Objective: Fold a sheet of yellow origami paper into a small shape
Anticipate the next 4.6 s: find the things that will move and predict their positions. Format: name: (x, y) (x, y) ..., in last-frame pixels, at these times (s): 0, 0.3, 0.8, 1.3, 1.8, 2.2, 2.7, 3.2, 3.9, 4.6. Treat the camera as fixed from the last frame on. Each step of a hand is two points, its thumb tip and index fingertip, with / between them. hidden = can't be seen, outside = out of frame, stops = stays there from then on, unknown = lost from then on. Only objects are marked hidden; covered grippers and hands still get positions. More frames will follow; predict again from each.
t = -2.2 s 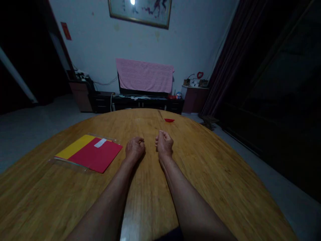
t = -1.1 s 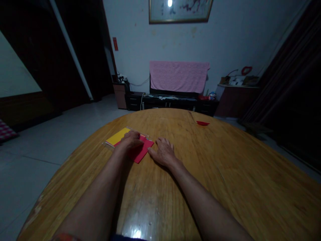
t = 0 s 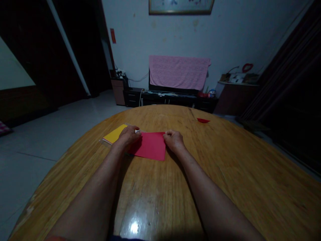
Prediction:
red origami paper sheet: (149, 145) (164, 146) (182, 142) (181, 135) (181, 147) (183, 147) (186, 138) (183, 140) (180, 140) (180, 139)
left hand: (140, 133)/(139, 130) (147, 131)/(148, 128) (160, 132)/(162, 127) (165, 131)/(168, 132) (165, 141)/(169, 132) (165, 135)/(167, 126) (168, 139)/(169, 124) (164, 142)/(169, 142) (165, 146)/(168, 146) (168, 138)/(167, 129)
right hand: (165, 136)/(163, 138) (179, 139)/(174, 138) (195, 137)/(192, 132) (192, 138)/(192, 132) (190, 134)/(187, 137) (187, 142)/(185, 139) (192, 139)/(194, 132) (192, 142)/(189, 136) (192, 153)/(186, 147) (187, 141)/(189, 145)

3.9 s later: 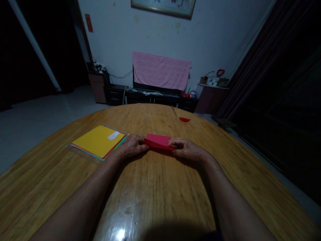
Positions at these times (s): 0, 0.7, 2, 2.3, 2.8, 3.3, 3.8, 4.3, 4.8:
red origami paper sheet: (159, 142) (160, 140) (159, 141) (159, 141) (159, 141) (159, 141) (158, 141) (155, 134) (157, 134)
left hand: (146, 148)/(149, 147) (150, 138)/(149, 129) (150, 139)/(150, 140) (150, 140)/(150, 141) (150, 139)/(150, 140) (150, 140)/(150, 141) (149, 139)/(150, 138) (149, 131)/(150, 131) (149, 131)/(150, 133)
right hand: (173, 153)/(168, 147) (169, 140)/(171, 145) (169, 139)/(169, 141) (169, 139)/(169, 141) (169, 139)/(169, 140) (169, 139)/(171, 137) (169, 140)/(169, 139) (166, 133)/(165, 133) (169, 130)/(165, 131)

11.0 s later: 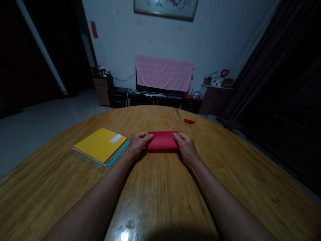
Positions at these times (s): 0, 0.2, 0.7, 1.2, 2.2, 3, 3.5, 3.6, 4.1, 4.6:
red origami paper sheet: (163, 141) (163, 141) (163, 143) (162, 146) (158, 153) (158, 150) (161, 146) (161, 147) (157, 144) (162, 141)
left hand: (155, 136)/(153, 138) (155, 136)/(153, 139) (155, 138)/(153, 141) (156, 141)/(156, 141) (159, 144)/(156, 148) (157, 142)/(156, 145) (158, 139)/(158, 141) (157, 139)/(158, 141) (154, 136)/(154, 139) (156, 135)/(155, 139)
right hand: (174, 133)/(171, 135) (174, 133)/(171, 136) (174, 134)/(171, 137) (171, 136)/(168, 137) (166, 139)/(163, 142) (165, 139)/(163, 137) (165, 136)/(165, 136) (164, 136)/(165, 136) (169, 134)/(166, 132) (162, 137)/(162, 136)

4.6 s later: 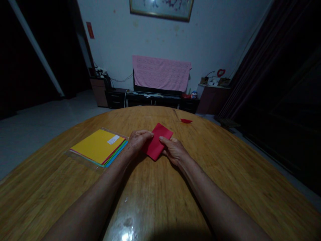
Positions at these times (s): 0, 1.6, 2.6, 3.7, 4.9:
red origami paper sheet: (159, 141) (160, 141) (156, 139) (153, 137) (157, 141)
right hand: (159, 137)/(158, 136) (159, 137)/(158, 137) (156, 143)/(154, 142) (157, 149)/(156, 152) (162, 141)/(158, 143)

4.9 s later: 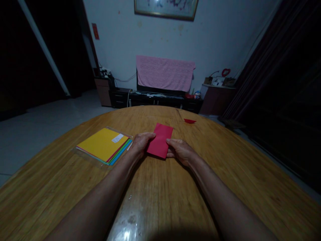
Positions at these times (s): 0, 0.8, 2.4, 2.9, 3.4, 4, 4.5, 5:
red origami paper sheet: (160, 141) (158, 151) (150, 149) (162, 145) stops
plastic pack of colored origami paper: (104, 145) (104, 145) (103, 143) (112, 148) stops
left hand: (156, 136)/(155, 138) (156, 143)/(155, 146) (117, 137)/(116, 131) (124, 139)/(121, 137) (124, 139)/(121, 136) (127, 138)/(117, 136) stops
right hand: (165, 140)/(162, 143) (170, 147)/(168, 142) (157, 145)/(152, 141) (142, 147)/(136, 145) (139, 148)/(133, 147) (136, 151)/(132, 147) (133, 150)/(131, 141) (133, 151)/(130, 141)

